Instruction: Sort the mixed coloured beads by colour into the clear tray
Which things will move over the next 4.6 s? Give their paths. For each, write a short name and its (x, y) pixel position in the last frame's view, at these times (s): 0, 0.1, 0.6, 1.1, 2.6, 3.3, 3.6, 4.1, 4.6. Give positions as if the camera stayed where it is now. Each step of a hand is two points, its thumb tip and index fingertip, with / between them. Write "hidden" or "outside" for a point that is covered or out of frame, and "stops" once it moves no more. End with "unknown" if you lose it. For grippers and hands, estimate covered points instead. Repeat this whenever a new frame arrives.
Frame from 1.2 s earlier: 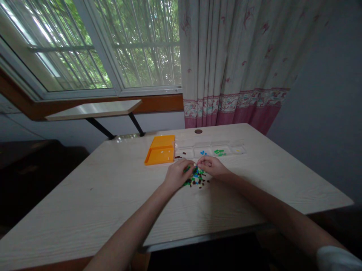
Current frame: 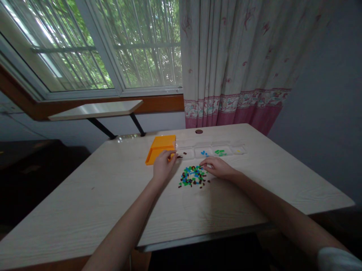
left hand: (177, 155)/(176, 154) (171, 154)/(170, 153) (175, 157)/(176, 156) (192, 171)/(195, 168) (180, 156)/(180, 154) (185, 162)/(186, 162) (197, 173)/(197, 170) (197, 173)/(198, 171) (188, 163)/(187, 161)
right hand: (204, 168)/(200, 167) (204, 168)/(201, 167) (204, 169)/(202, 168) (201, 167)/(201, 168) (209, 167)/(208, 168) (205, 167)/(205, 167) (201, 170)/(200, 169) (199, 172)/(199, 170) (205, 172)/(205, 171)

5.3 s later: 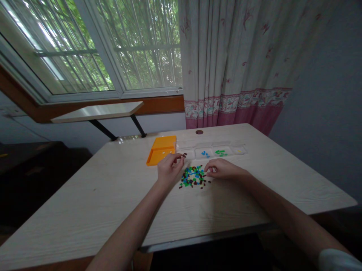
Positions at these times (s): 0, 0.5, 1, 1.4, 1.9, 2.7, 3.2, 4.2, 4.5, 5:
green bead: hidden hidden hidden hidden hidden (207, 156) (217, 149) hidden hidden hidden
left hand: (183, 159)/(182, 157) (179, 155)/(178, 153) (194, 169)/(195, 167) (197, 171)/(197, 170) (193, 167)/(194, 167) (184, 169)/(188, 168) (185, 169)/(187, 170) (188, 169)/(189, 170) (192, 168)/(193, 168) (189, 165)/(190, 163)
right hand: (210, 175)/(206, 173) (212, 174)/(208, 174) (203, 170)/(203, 171) (200, 170)/(200, 170) (202, 167)/(202, 166) (208, 158)/(207, 158) (219, 150)/(217, 149) (205, 164)/(204, 165) (200, 171)/(198, 169) (202, 164)/(201, 163)

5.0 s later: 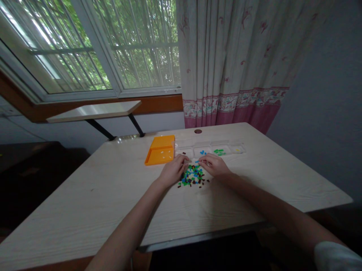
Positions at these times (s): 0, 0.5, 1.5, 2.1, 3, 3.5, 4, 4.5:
left hand: (187, 164)/(188, 162) (183, 168)/(183, 167) (188, 166)/(188, 166) (195, 167)/(194, 168) (196, 167)/(194, 169) (192, 165)/(191, 168) (186, 165)/(188, 167) (191, 167)/(192, 166)
right hand: (200, 163)/(199, 162) (211, 152)/(209, 151) (203, 161)/(200, 160) (198, 167)/(196, 167) (198, 169)/(195, 167) (200, 165)/(198, 165) (198, 187)/(197, 184) (199, 166)/(198, 167)

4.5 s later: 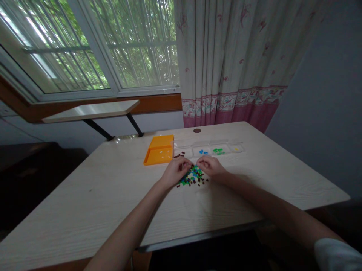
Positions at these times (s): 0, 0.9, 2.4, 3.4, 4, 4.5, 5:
blue bead: hidden (194, 164) (205, 152) hidden hidden hidden hidden
green bead: hidden hidden hidden hidden (194, 164) (207, 151) (207, 151)
right hand: (198, 165)/(197, 166) (197, 167)/(195, 165) (206, 153)/(204, 152) (196, 169)/(195, 166) (197, 166)/(196, 164) (210, 152)/(207, 152) (210, 153)/(207, 152)

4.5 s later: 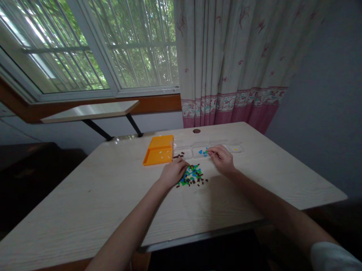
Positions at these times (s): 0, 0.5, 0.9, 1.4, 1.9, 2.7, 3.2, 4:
green bead: (206, 151) (206, 151) (221, 149) hidden hidden hidden hidden hidden
left hand: (186, 167)/(189, 166) (185, 167)/(189, 164) (183, 166)/(186, 165) (185, 164)/(184, 165) (195, 166)/(192, 165) (194, 166)/(193, 167) (194, 166)/(193, 168) (186, 167)/(189, 166)
right hand: (209, 153)/(207, 152) (209, 153)/(207, 152) (224, 148)/(223, 149) (207, 159)/(205, 157) (194, 169)/(196, 165) (196, 167)/(195, 165) (196, 168)/(195, 166) (210, 151)/(208, 151)

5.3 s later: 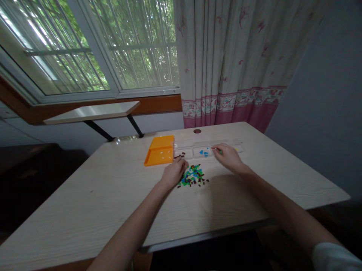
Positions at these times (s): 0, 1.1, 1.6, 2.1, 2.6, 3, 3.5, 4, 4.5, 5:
green bead: hidden hidden (196, 164) (205, 154) (205, 154) (215, 148) hidden hidden hidden hidden
left hand: (186, 166)/(187, 167) (194, 167)/(194, 168) (191, 164)/(194, 163) (185, 170)/(186, 172) (186, 170)/(186, 172) (186, 170)/(186, 171) (185, 168)/(185, 170) (187, 166)/(187, 167) (195, 162)/(194, 166) (190, 161)/(190, 164)
right hand: (214, 151)/(211, 149) (197, 168)/(196, 165) (199, 165)/(198, 163) (208, 157)/(206, 154) (208, 157)/(206, 154) (218, 149)/(217, 148) (214, 152)/(213, 151) (201, 164)/(200, 164) (197, 167)/(195, 165) (200, 163)/(199, 162)

